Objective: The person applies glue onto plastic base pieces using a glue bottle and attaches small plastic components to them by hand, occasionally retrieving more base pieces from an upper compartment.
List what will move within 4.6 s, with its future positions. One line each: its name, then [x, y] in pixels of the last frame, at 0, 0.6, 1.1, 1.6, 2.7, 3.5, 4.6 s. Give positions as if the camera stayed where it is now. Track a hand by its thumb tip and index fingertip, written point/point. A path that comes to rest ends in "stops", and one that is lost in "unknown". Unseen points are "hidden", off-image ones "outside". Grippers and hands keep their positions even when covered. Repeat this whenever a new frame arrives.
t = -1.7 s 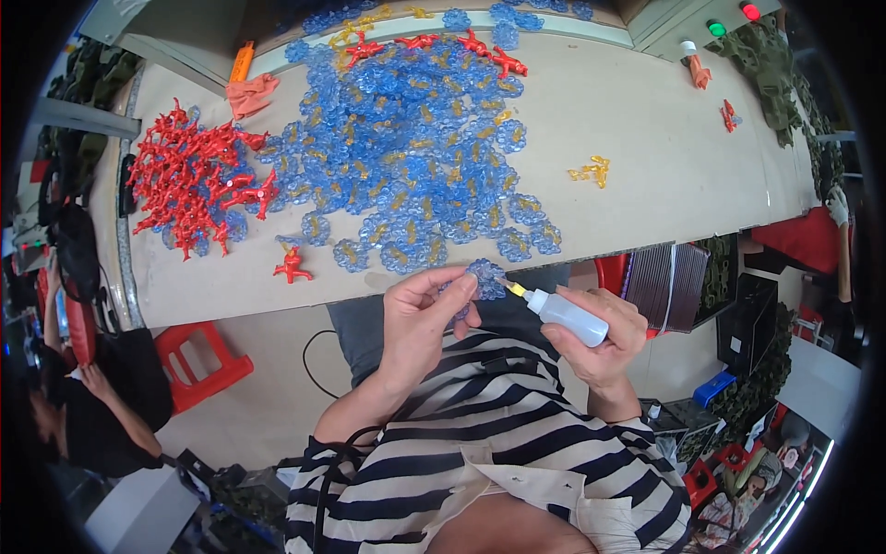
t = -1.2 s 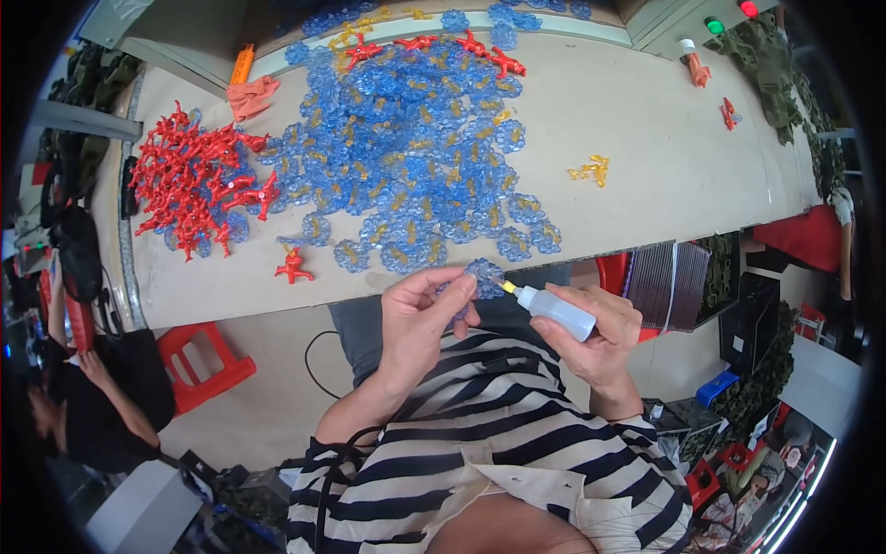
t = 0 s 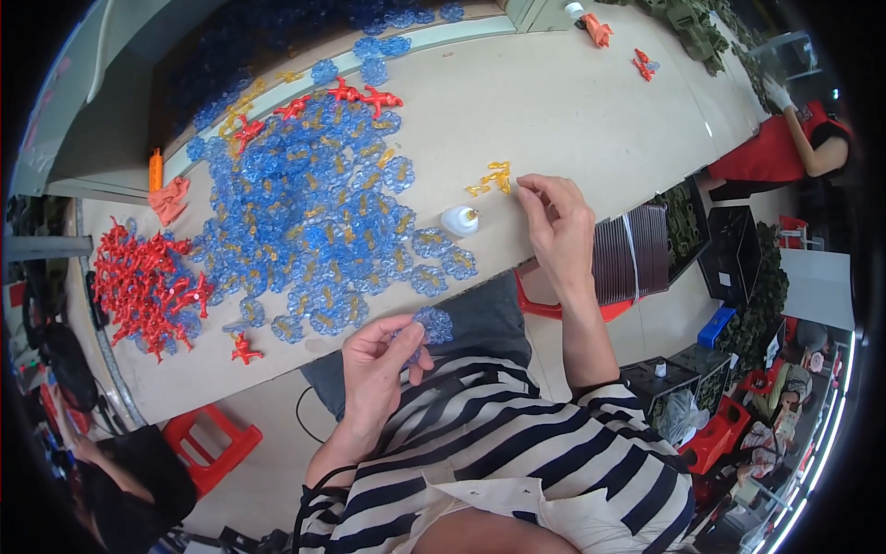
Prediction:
small yellow plastic component: hidden [513, 228] [480, 295] [456, 309] [438, 316] [423, 323] hidden
left hand: [412, 329]/[420, 319] [417, 332]/[422, 319] [420, 329]/[425, 316] [421, 328]/[426, 314] [425, 328]/[430, 313] [408, 335]/[413, 322] [316, 353]/[294, 313]
right hand: [526, 192]/[526, 184] [518, 237]/[514, 217] [483, 307]/[475, 288] [472, 317]/[462, 299] [462, 331]/[446, 311] [441, 341]/[429, 322] [475, 237]/[486, 193]

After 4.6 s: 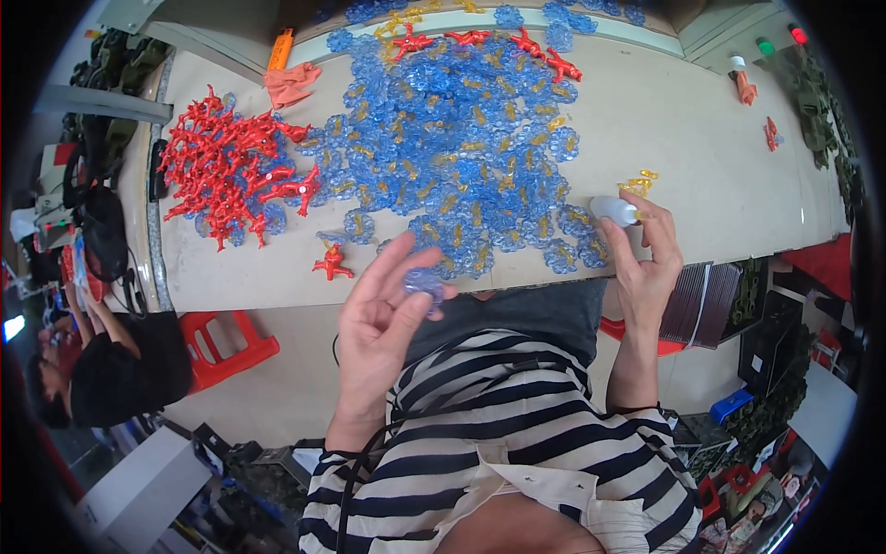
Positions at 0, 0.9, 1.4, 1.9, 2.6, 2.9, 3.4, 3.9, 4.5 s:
white glue bottle with yellow nozzle: [615, 211] [555, 318] [553, 319] [639, 227] [608, 209] stops
translucent blue plastic base: [422, 287] [481, 286] [481, 285] [495, 301] [516, 302] [530, 299] stops
small yellow plastic component: hidden hidden hidden [650, 175] [651, 173] [597, 282] [540, 293] stops
left hand: [426, 291]/[413, 242] [471, 298]/[469, 246] [473, 298]/[467, 248] [485, 307]/[494, 268] [505, 310]/[517, 271] [520, 306]/[528, 267] [520, 306]/[526, 264] [523, 303]/[533, 270] [522, 302]/[525, 264]
right hand: [606, 231]/[631, 195] [532, 328]/[550, 285] [529, 330]/[548, 286] [621, 236]/[639, 207] [660, 186]/[660, 169] [597, 293]/[605, 274] [544, 315]/[545, 294] stops

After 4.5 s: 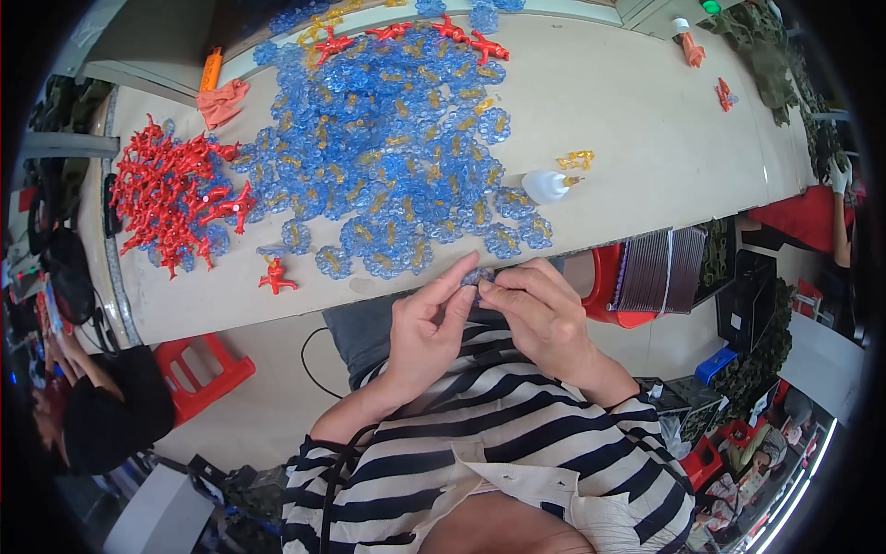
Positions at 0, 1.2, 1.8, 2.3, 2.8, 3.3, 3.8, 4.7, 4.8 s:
white glue bottle with yellow nozzle: [545, 186] [545, 186] [545, 186] [545, 190] [569, 200] [526, 261] [556, 289] [540, 299] [547, 298]
translucent blue plastic base: hidden hidden hidden [268, 52] [252, 67] [452, 276] [466, 271] stops
translucent blue plastic base: hidden hidden hidden hidden [231, 67] [429, 276] [419, 288] stops
left hand: [470, 293]/[469, 253] [460, 291]/[468, 259] [376, 213]/[368, 193] [294, 47]/[263, 37] [259, 41]/[262, 47] [469, 288]/[464, 256] [450, 276]/[456, 254] stops
right hand: [494, 303]/[487, 287] [489, 304]/[489, 288] [552, 240]/[570, 208] [538, 207]/[554, 173] [556, 208]/[567, 182] [491, 275]/[503, 235] [529, 300]/[551, 254] [519, 309]/[535, 269] [529, 306]/[543, 267]

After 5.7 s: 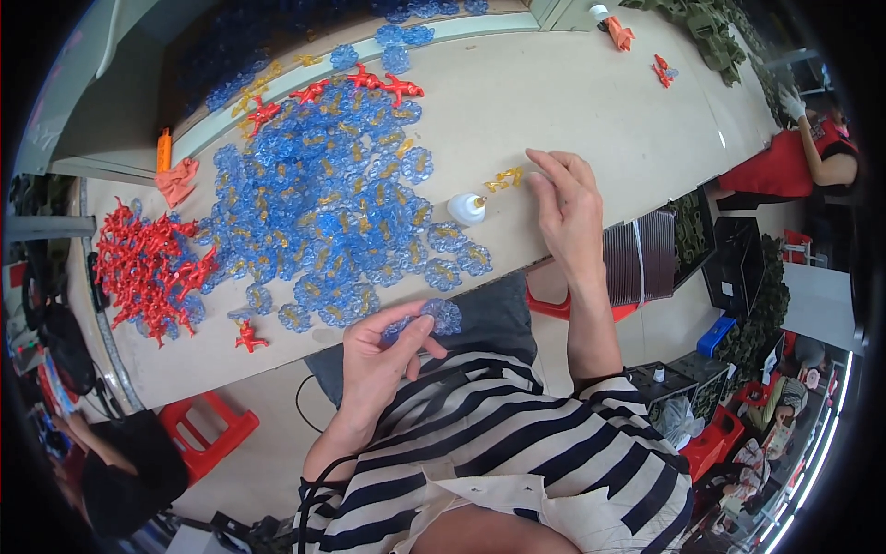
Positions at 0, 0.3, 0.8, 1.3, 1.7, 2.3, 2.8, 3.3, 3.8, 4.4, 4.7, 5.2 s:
translucent blue plastic base: [442, 317] [439, 318] [436, 312] [436, 310] [430, 311] [435, 319] [435, 318] [431, 311] [429, 309] [429, 307] [428, 308] [466, 286]
small yellow plastic component: [516, 176] [534, 179] [455, 291] [439, 307] [432, 307] [437, 313] [437, 314] hidden hidden hidden hidden [466, 285]
right hand: [536, 177]/[536, 162] [533, 191]/[532, 172] [482, 303]/[467, 283] [453, 315]/[450, 297] [456, 321]/[444, 305] [463, 328]/[448, 308] [455, 330]/[447, 310] [459, 326]/[440, 311] [462, 322]/[440, 308] [463, 321]/[443, 306] [460, 316]/[442, 303] [479, 307]/[477, 267]

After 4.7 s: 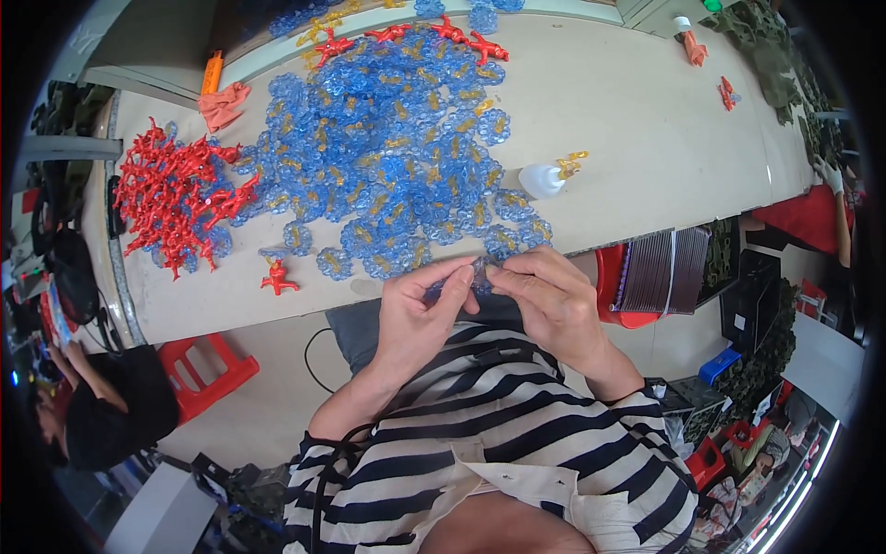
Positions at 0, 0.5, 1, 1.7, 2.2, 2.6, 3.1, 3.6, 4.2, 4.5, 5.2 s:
white glue bottle with yellow nozzle: [541, 180] [541, 180] [541, 180] [522, 265] [550, 294] [540, 315] [534, 313] [555, 171] [531, 152] stops
translucent blue plastic base: [480, 274] [526, 258] [569, 216] stops
translucent blue plastic base: [435, 291] [448, 284] [477, 280] [479, 285] [462, 281] [466, 279] [464, 276] [473, 284] [485, 287] stops
small yellow plastic component: hidden [526, 257] [570, 214] stops
small yellow plastic component: hidden hidden hidden [577, 156] [577, 156] [577, 156] [577, 156] [577, 157] [577, 158] [570, 141] [491, 277]
left hand: [468, 274]/[477, 256] [475, 273]/[492, 254] [472, 285]/[486, 249] [484, 308]/[473, 253] [445, 279]/[448, 258] [453, 283]/[451, 248] [455, 282]/[451, 251] [461, 287]/[463, 256] [471, 288]/[477, 261] [470, 286]/[474, 254] [474, 291]/[478, 261]
right hand: [510, 289]/[498, 271] [531, 283]/[538, 242] [551, 205]/[569, 164] [493, 281]/[509, 242] [523, 298]/[543, 256] [516, 321]/[534, 279] [515, 321]/[530, 278] [551, 185]/[560, 149] [590, 165]/[580, 143] [591, 166]/[579, 145] [512, 296]/[501, 276]

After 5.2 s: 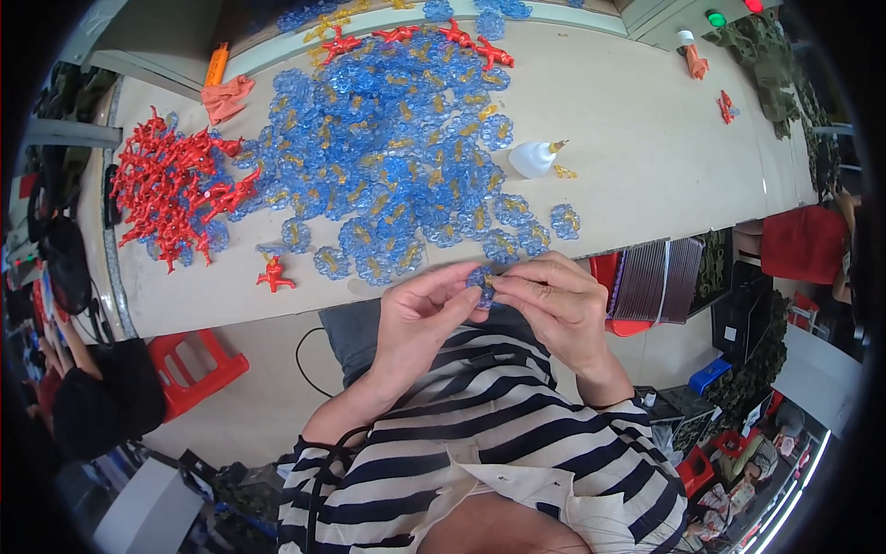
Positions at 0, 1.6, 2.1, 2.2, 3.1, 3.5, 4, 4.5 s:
white glue bottle with yellow nozzle: [533, 158] [533, 158] [533, 158] [533, 158] [533, 158] [533, 158] [544, 162] [548, 268]
translucent blue plastic base: [482, 285] [485, 282] [489, 285] [490, 280] [610, 202] stops
translucent blue plastic base: hidden hidden hidden hidden [446, 4] [446, 4] [449, 5] [445, 224]
small yellow plastic component: [489, 280] [487, 278] [525, 256] [533, 251] [611, 201] stops
left hand: [471, 293]/[476, 264] [472, 295]/[482, 268] [466, 282]/[477, 263] [462, 277]/[474, 259] [464, 277]/[478, 257] [363, 6]/outside [456, 25]/outside [414, 226]/[419, 197]
right hand: [508, 299]/[499, 279] [506, 309]/[497, 288] [504, 304]/[496, 283] [501, 303]/[497, 275] [594, 190]/[601, 168] [574, 178]/[571, 164] [528, 183]/[535, 147] [518, 282]/[540, 240]

